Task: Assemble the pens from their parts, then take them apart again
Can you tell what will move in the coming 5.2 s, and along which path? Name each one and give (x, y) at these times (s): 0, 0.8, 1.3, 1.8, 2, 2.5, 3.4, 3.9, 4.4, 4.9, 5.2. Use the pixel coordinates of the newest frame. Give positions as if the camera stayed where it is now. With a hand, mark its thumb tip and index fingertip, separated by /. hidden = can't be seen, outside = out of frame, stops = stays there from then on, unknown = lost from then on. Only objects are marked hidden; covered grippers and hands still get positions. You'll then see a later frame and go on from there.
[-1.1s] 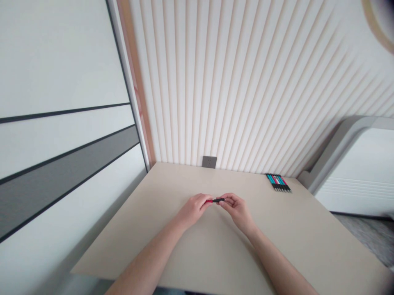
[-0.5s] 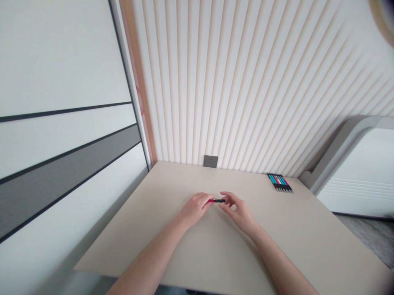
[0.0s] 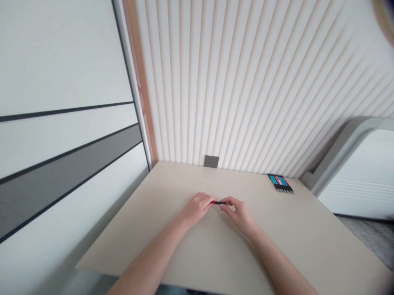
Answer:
red pen with black grip: (212, 202) (215, 199) stops
silver pen tip: hidden hidden hidden hidden (242, 209) (237, 201) (231, 199) (232, 199) (231, 200) (231, 201) hidden
left hand: (214, 205)/(217, 203) (211, 199)/(211, 198) (210, 197)/(209, 197) (211, 200)/(208, 200) (209, 197)/(208, 197) stops
right hand: (222, 205)/(221, 206) (228, 197)/(225, 208) (230, 194)/(223, 201) (232, 196)/(233, 190) (242, 199)/(245, 201) (236, 201)/(236, 203) (230, 198)/(228, 199) (235, 194)/(228, 208) (233, 196)/(226, 203) (234, 196)/(227, 209) (229, 201)/(226, 202)

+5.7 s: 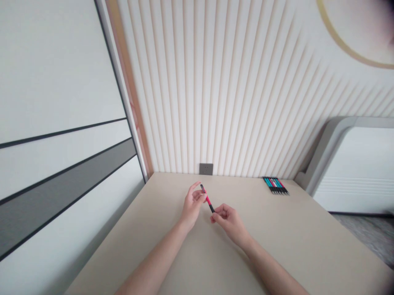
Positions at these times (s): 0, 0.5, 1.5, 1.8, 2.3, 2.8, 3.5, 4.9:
red pen with black grip: (207, 199) (214, 211) (236, 209) (237, 208) (242, 208) (240, 198) (245, 193) hidden
left hand: (205, 194)/(200, 183) (215, 207)/(214, 192) (214, 207)/(219, 213) (214, 207)/(219, 214) (214, 208)/(219, 215) (214, 208)/(219, 215) (216, 211)/(220, 218) (217, 212)/(221, 221)
right hand: (213, 213)/(215, 216) (219, 205)/(211, 212) (239, 195)/(239, 213) (242, 192)/(238, 211) (246, 191)/(242, 207) (238, 194)/(240, 190) (243, 191)/(242, 192) unknown

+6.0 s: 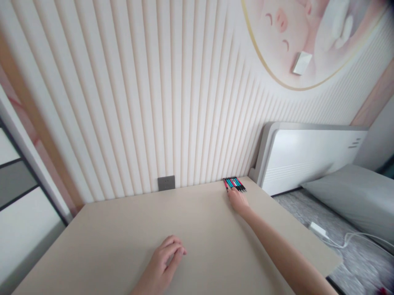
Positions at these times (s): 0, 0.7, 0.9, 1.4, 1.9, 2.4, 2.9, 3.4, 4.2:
bunch of colored pens: (235, 184) (235, 184) (235, 184) (235, 184) (235, 184) (235, 184) (235, 184) (235, 184) (226, 184)
left hand: (183, 249)/(187, 260) (184, 249)/(187, 261) (184, 250)/(187, 260) (185, 250)/(187, 261) (185, 250)/(188, 260) (167, 245)/(170, 237) (163, 251)/(169, 243) stops
right hand: (231, 194)/(230, 196) (237, 196)/(232, 196) (236, 196)/(232, 197) (236, 195)/(232, 195) (234, 199)/(230, 200) (184, 247)/(178, 242) (184, 253)/(174, 253) (211, 210)/(207, 203) (227, 192)/(227, 185)

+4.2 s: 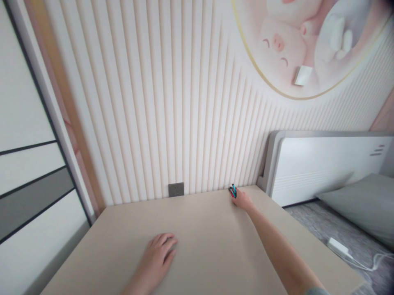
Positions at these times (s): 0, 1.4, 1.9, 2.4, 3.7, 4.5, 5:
bunch of colored pens: (234, 192) (185, 239) (185, 232) (181, 232) stops
red pen with black grip: hidden (189, 221) (198, 213) (181, 247) hidden hidden hidden
turquoise pen with white refill: hidden (181, 254) (178, 239) (177, 262) (175, 248) (179, 245) (180, 245)
silver pen tip: hidden (194, 262) (189, 265) (184, 268) hidden hidden (188, 242)
left hand: (174, 251)/(179, 244) (179, 253)/(186, 242) (180, 241)/(181, 225) (183, 253)/(185, 240) (177, 250)/(178, 248) stops
right hand: (235, 199)/(235, 193) (200, 228)/(196, 228) (211, 216)/(206, 218) (192, 243)/(187, 240) (187, 246)/(183, 238) (189, 241)/(188, 246) (189, 243)/(185, 242)

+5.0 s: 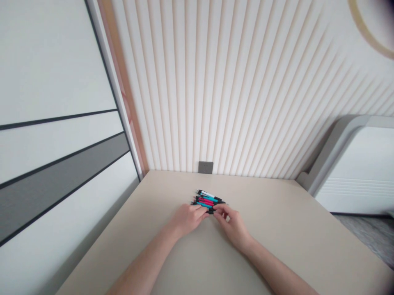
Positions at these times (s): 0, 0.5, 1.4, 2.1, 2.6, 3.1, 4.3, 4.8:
bunch of colored pens: (208, 200) (208, 200) (208, 202) (205, 193) stops
turquoise pen with white refill: (207, 212) (206, 211) (201, 210) (197, 203) (207, 211) (207, 211) (204, 205) (202, 204)
silver pen tip: (215, 211) (216, 211) (215, 225) stops
black pen grip: hidden hidden hidden (201, 203) (211, 212) (212, 211) (219, 202) (225, 208)
left hand: (207, 216)/(206, 214) (205, 213)/(205, 213) (201, 208)/(200, 208) (197, 206)/(201, 204) (207, 216)/(208, 215) (207, 213)/(208, 211) (202, 208)/(205, 209) (201, 206)/(201, 208)
right hand: (216, 213)/(213, 211) (219, 212)/(215, 210) (216, 212)/(213, 200) (214, 201)/(205, 193) (215, 212)/(214, 223) (215, 213)/(214, 213) (224, 201)/(222, 198) (223, 209)/(219, 209)

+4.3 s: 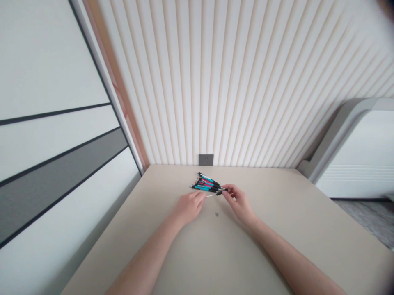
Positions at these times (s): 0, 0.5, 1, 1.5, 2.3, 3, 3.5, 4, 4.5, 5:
silver pen tip: (217, 214) (217, 214) (217, 214) (217, 214) (217, 214) (217, 214) (217, 214) (226, 202) (240, 204) (240, 204)
black pen grip: (220, 193) (226, 198) (226, 189) (225, 195) (230, 199) (238, 195) (232, 201) (235, 200) (249, 199) hidden
small pen spring: hidden hidden hidden hidden hidden (227, 197) (221, 203) (219, 201) (219, 201) hidden
right hand: (225, 191)/(223, 189) (224, 199)/(220, 199) (231, 185)/(225, 183) (222, 198)/(219, 195) (226, 191)/(223, 191) (228, 194)/(228, 199) (225, 202)/(220, 202) (229, 202)/(226, 204) (240, 201)/(237, 198) (215, 200)/(214, 203)

